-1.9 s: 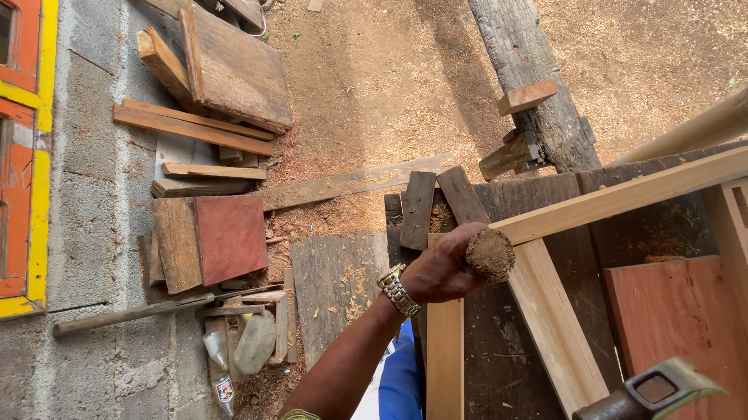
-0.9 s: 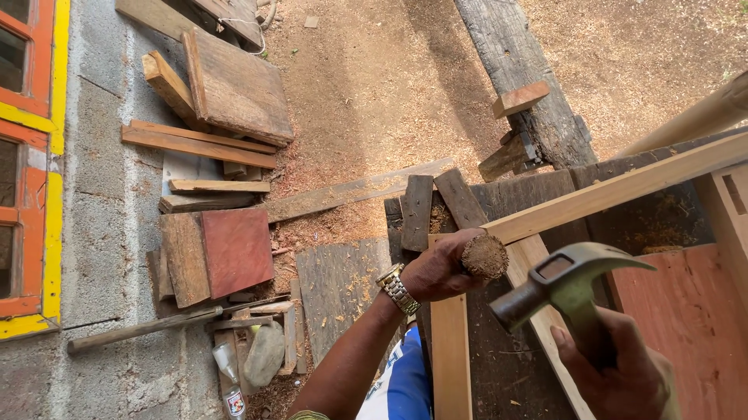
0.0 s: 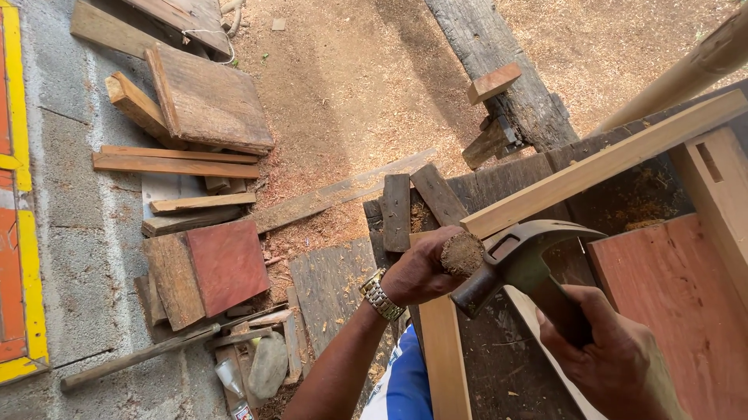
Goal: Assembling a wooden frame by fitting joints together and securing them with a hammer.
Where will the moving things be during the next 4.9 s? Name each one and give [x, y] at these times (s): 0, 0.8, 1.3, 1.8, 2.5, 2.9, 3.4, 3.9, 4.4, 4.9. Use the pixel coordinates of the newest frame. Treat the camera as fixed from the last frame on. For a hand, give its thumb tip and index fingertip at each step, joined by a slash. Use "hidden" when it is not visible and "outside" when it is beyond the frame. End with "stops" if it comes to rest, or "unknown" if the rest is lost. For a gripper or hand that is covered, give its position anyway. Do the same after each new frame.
claw hammer: [520, 262] [505, 260] [474, 267] [459, 265] [456, 262] [494, 313] [484, 328] [448, 277] [526, 271] [521, 271]
wooden-handled chisel: [462, 254] [457, 252] [440, 253] [434, 253] [428, 252] [432, 256] [430, 269] [421, 261] [462, 241] [462, 238]
left hand: [472, 274]/[475, 252] [470, 276]/[475, 246] [467, 283]/[469, 251] [463, 279]/[468, 242] [455, 270]/[458, 239] [448, 272]/[452, 243] [447, 274]/[447, 255] [449, 285]/[449, 254] [479, 263]/[477, 241] [480, 262]/[478, 241]
right hand: [540, 318]/[558, 294] [524, 312]/[536, 292] [511, 323]/[522, 291] [506, 328]/[513, 292] [498, 324]/[508, 291] [503, 322]/[531, 293] [490, 321]/[503, 301] [495, 323]/[501, 299] [539, 321]/[555, 304] [538, 319]/[552, 300]

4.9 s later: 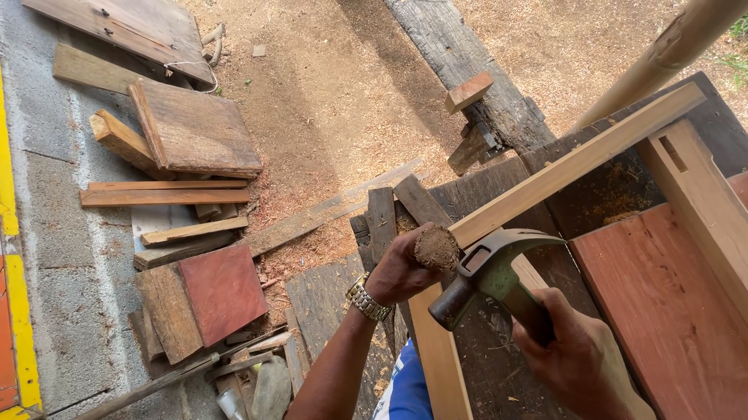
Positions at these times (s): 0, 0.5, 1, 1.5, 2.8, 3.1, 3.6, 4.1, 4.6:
claw hammer: [494, 274] [455, 257] [429, 277] [426, 293] [454, 276] [578, 298] [562, 306] [561, 300] [504, 264]
wooden-handled chisel: [435, 249] [431, 244] [410, 244] [407, 255] [392, 235] [399, 247] [423, 248] [424, 250] [429, 254]
left hand: [455, 270]/[451, 249] [454, 273]/[455, 243] [433, 266]/[436, 250] [426, 270]/[425, 246] [426, 254]/[423, 244] [434, 256]/[424, 246] [446, 268]/[438, 252] [442, 269]/[437, 251] [442, 277]/[441, 253]
right hand: [517, 321]/[527, 300] [497, 309]/[505, 285] [486, 323]/[488, 296] [472, 316]/[482, 300] [498, 329]/[499, 303] [561, 355]/[570, 338] [548, 351]/[563, 326] [543, 341]/[557, 333] [506, 316]/[522, 298]

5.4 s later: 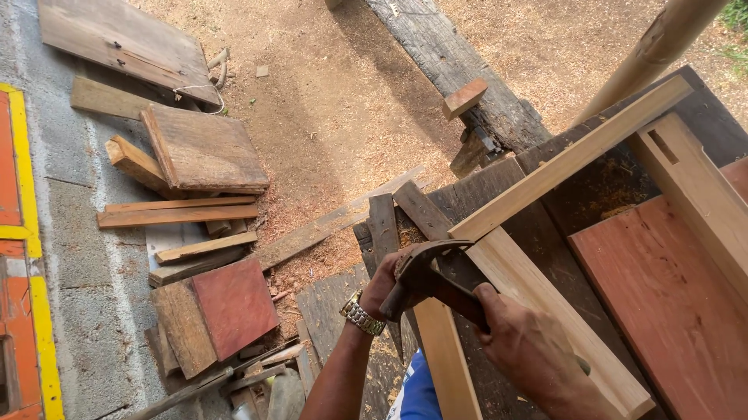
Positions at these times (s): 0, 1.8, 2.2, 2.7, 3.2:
claw hammer: [428, 278] [610, 328] [604, 319] [520, 265] [446, 263]
wooden-handled chisel: [406, 261] [438, 256] [438, 253] [441, 257] [417, 254]
left hand: [432, 286]/[432, 253] [454, 271]/[450, 266] [451, 270]/[446, 263] [453, 278]/[450, 264] [447, 280]/[441, 258]
right hand: [477, 325]/[479, 295] [599, 391]/[623, 378] [571, 350]/[602, 320] [520, 321]/[535, 294] [489, 308]/[489, 279]

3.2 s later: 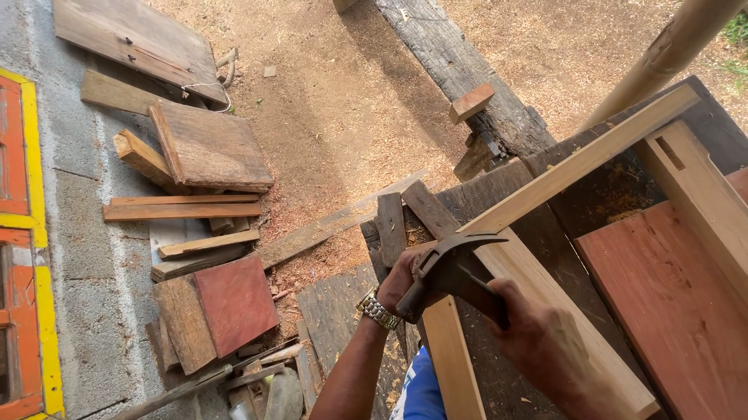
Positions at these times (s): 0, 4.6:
wooden-handled chisel: [422, 261] [474, 294]
left hand: [451, 287]/[445, 266] [522, 267]/[521, 298]
right hand: [491, 316]/[491, 287] [501, 285]/[508, 293]

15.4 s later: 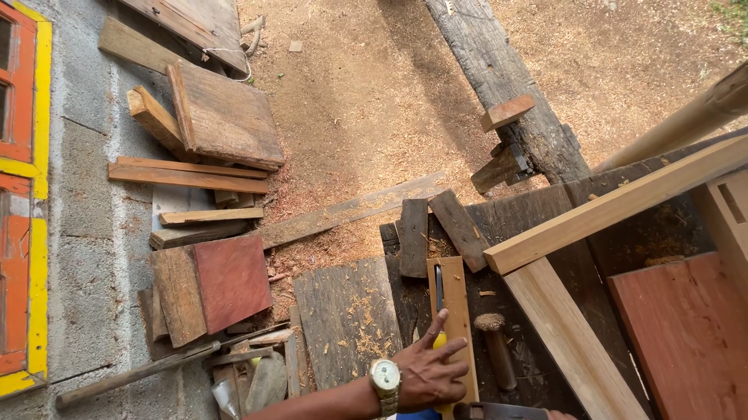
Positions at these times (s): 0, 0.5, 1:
claw hammer: hidden [559, 375] [582, 369]
yellow-handled chisel: [439, 333] [409, 263] [464, 287]
left hand: [452, 388]/[447, 393] [441, 260]/[444, 244] [477, 290]/[475, 282]

